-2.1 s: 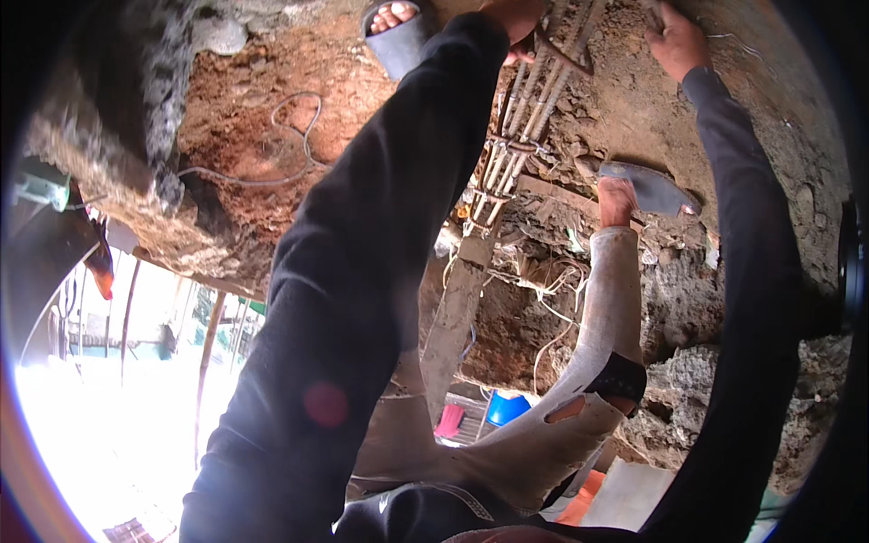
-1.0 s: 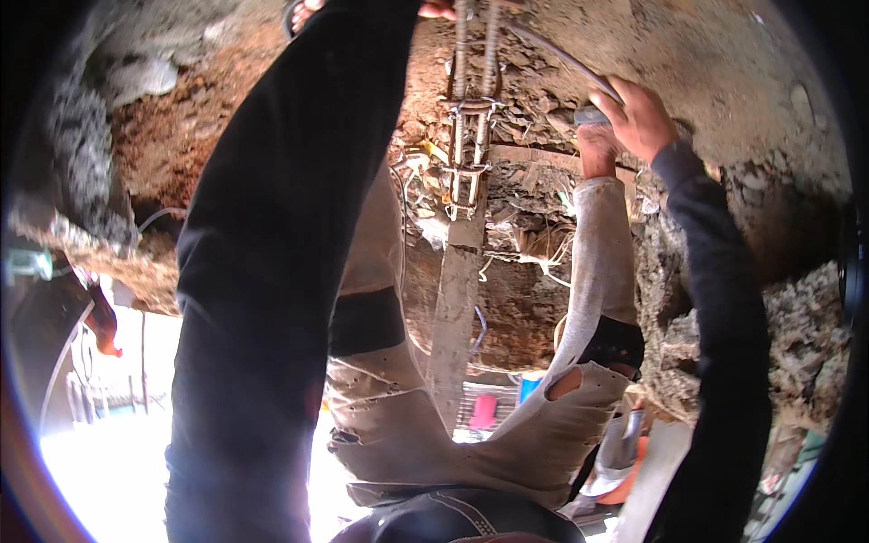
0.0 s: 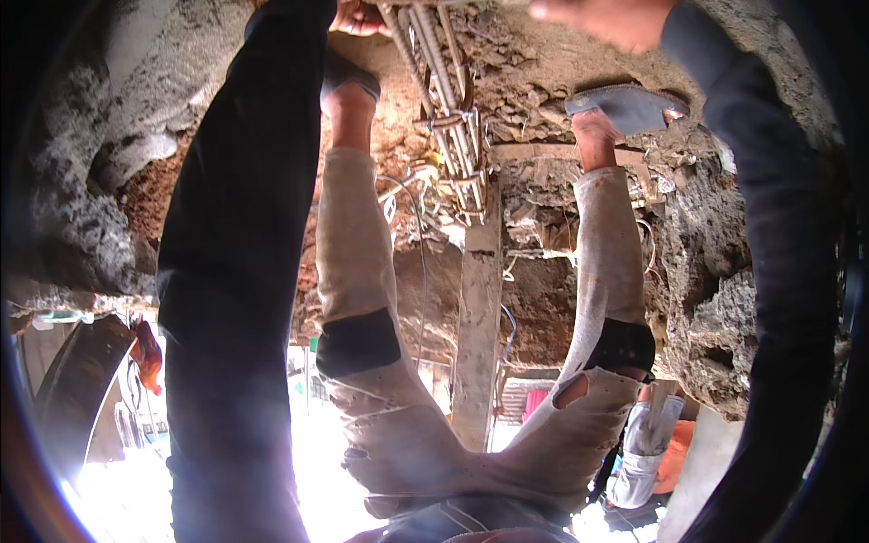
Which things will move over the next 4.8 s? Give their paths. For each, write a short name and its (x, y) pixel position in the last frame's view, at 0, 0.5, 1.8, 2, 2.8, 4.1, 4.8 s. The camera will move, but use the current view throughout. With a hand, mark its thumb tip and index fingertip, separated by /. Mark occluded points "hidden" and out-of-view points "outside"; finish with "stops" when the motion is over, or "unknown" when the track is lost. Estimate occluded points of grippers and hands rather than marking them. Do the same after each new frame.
metal rebar tying hook: (513, 3) hidden outside (581, 86) (526, 208) (361, 140) (176, 325)
long rebar cage with stirrups: (418, 11) (423, 36) outside outside outside stops
left hand: outside outside outside outside (487, 238)/(489, 203) (367, 154)/(374, 172) (208, 270)/(148, 226)
right hand: (552, 35)/(581, 41) (573, 19)/(607, 31) (544, 15)/(581, 21) (579, 90)/(601, 81) (535, 254)/(534, 257) unknown

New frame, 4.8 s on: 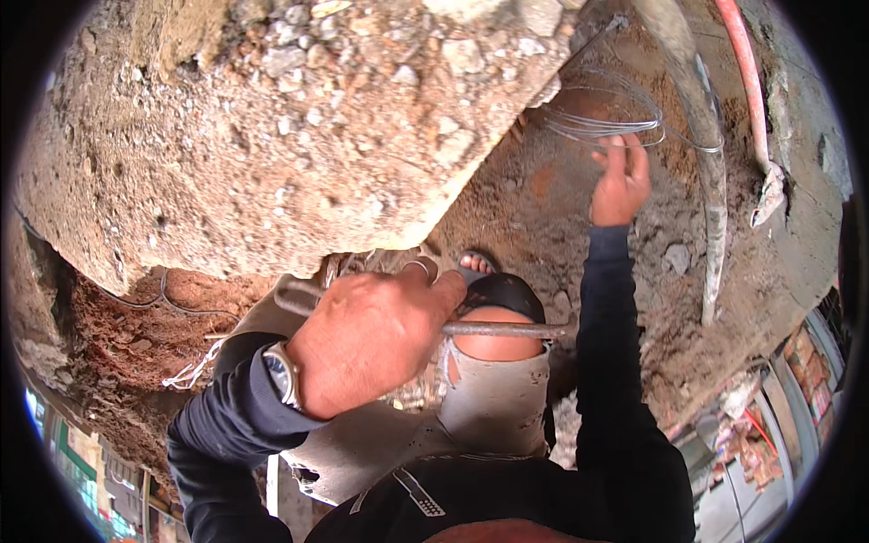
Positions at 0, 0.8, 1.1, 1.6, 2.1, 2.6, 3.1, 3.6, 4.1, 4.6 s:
metal rebar tying hook: (468, 329) (548, 185) (549, 190) (441, 187) (726, 75) (765, 102) (209, 529) (110, 317) (130, 355) (372, 296)
bundle of tie wires: (608, 126) (607, 124) (628, 114) (598, 115) (601, 104) (678, 121) hidden (119, 113) (146, 128) (211, 165)
left hand: (426, 323)/(438, 296) (577, 220)/(564, 198) (570, 221)/(562, 207) (523, 219)/(521, 178) (712, 101)/(702, 50) (759, 142)/(737, 115) unknown
right hand: (619, 142)/(623, 129) (630, 145)/(627, 120) (696, 139)/(665, 121) (678, 136)/(650, 101) (605, 102)/(618, 82) (688, 146)/(716, 125) unknown

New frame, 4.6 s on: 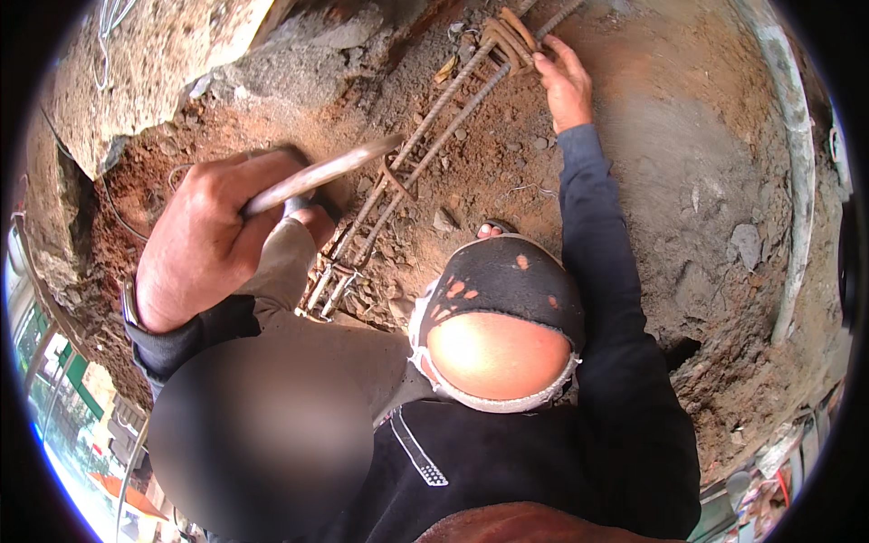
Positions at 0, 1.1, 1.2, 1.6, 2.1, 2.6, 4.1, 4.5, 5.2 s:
metal rebar tying hook: (285, 190) (376, 128) (403, 109) (600, 89) (647, 73) (524, 82) (456, 160) (588, 40) (540, 127)
long rebar cage with stirrups: (396, 178) (396, 178) (396, 178) (394, 176) (490, 60) (447, 132) (462, 106) (438, 147) (450, 118)
left hand: (274, 208)/(304, 186) (366, 164)/(385, 157) (410, 138)/(429, 144) (488, 42)/(501, 9) (481, 49)/(479, 30) (410, 72)/(411, 59) (473, 129)/(459, 129) (485, 132)/(461, 144) (491, 50)/(488, 14)
right hand: (549, 59)/(545, 47) (521, 97)/(521, 75) (484, 138)/(476, 111) (578, 115)/(578, 114) (654, 76)/(629, 68) (548, 95)/(563, 101) (483, 170)/(506, 135) (591, 70)/(608, 86) (545, 159)/(550, 152)

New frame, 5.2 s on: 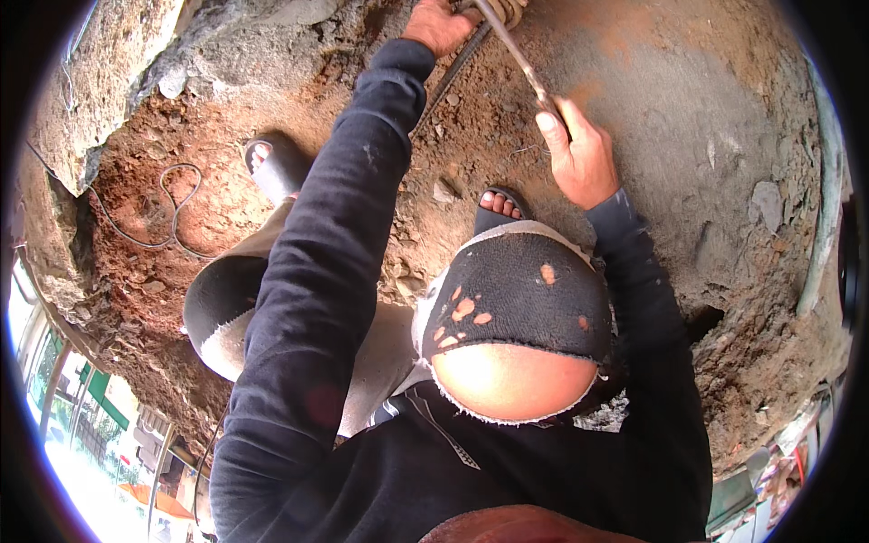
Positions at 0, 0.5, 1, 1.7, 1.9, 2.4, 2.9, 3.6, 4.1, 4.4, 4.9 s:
metal rebar tying hook: (535, 81) (502, 79) (600, 79) (567, 88) (542, 83) (494, 71) (556, 16) (598, 60) (567, 81) (570, 74) (537, 58)
long rebar cage with stirrups: (441, 84) (448, 88) (438, 101) (484, 28) (472, 28) (382, 145) (422, 110) (426, 133) (402, 152) (399, 148) (382, 135)
left hand: (476, 10)/outside (480, 26)/outside (476, 25)/outside (505, 40)/(449, 5) (500, 42)/(441, 5) (493, 45)/(450, 26) (421, 34)/(428, 18) (467, 2)/outside outside outside outside
right hand: (543, 115)/(549, 109) (529, 93)/(550, 81) (605, 100)/(573, 107) (565, 115)/(561, 121) (546, 102)/(553, 96) (497, 90)/(517, 78) (559, 40)/(580, 50) (592, 79)/(560, 89) (554, 98)/(533, 107) (563, 91)/(544, 93) (571, 70)/(558, 77)

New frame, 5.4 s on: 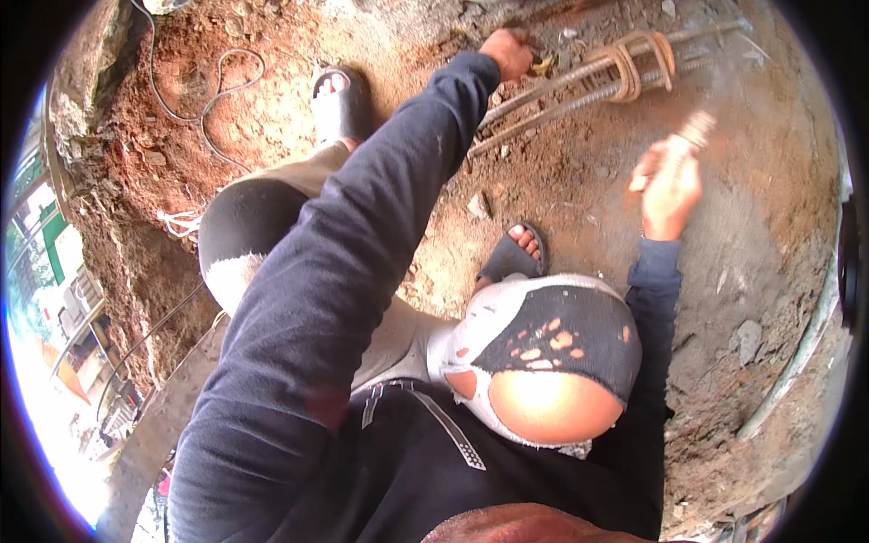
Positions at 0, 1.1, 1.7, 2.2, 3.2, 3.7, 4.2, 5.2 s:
metal rebar tying hook: (693, 133) (617, 133) (728, 127) (586, 196) (589, 175) (585, 189) (577, 190) (605, 185)
long rebar cage with stirrups: (496, 129) (496, 129) (496, 129) (510, 162) (519, 175) (539, 162) (570, 119) (565, 151)
left hand: (521, 61)/(537, 52) (531, 64)/(534, 64) (531, 57)/(540, 54) (577, 36)/(585, 36) (571, 41)/(579, 39) (576, 49)/(587, 45) (576, 56)/(583, 49) (579, 50)/(596, 51)
right hand: (669, 149)/(652, 154) (621, 155)/(631, 164) (718, 129)/(693, 134) (575, 206)/(563, 205) (584, 188)/(558, 192) (574, 200)/(575, 207) (566, 193)/(581, 199) (603, 201)/(581, 192)

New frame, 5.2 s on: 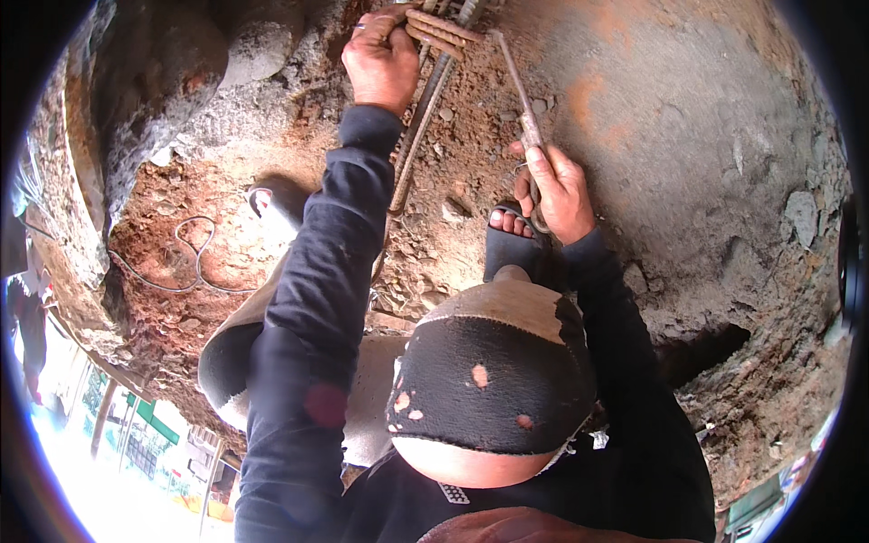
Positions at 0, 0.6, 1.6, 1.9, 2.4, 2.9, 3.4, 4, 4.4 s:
metal rebar tying hook: (530, 129) (561, 135) (581, 132) (580, 124) (563, 102) (534, 60) (531, 54) (506, 50) (501, 66)
long rebar cage with stirrups: (402, 183) (427, 113) (500, 45) (414, 169) (482, 70) (495, 65) (506, 56) (389, 181) (413, 167)
left hand: (392, 25)/(408, 10) (405, 23)/(413, 6) (463, 24)/(462, 16) (449, 36)/(442, 19) (465, 27)/(455, 16) (468, 19)/outside (471, 14)/(463, 6) (384, 70)/(395, 89) (424, 95)/(410, 106)
right hand: (536, 150)/(514, 152) (576, 156)/(546, 170) (563, 168)/(571, 148) (567, 158)/(578, 138) (560, 124)/(569, 120) (539, 88)/(549, 71) (532, 79)/(543, 65) (497, 68)/(517, 64) (493, 78)/(511, 74)

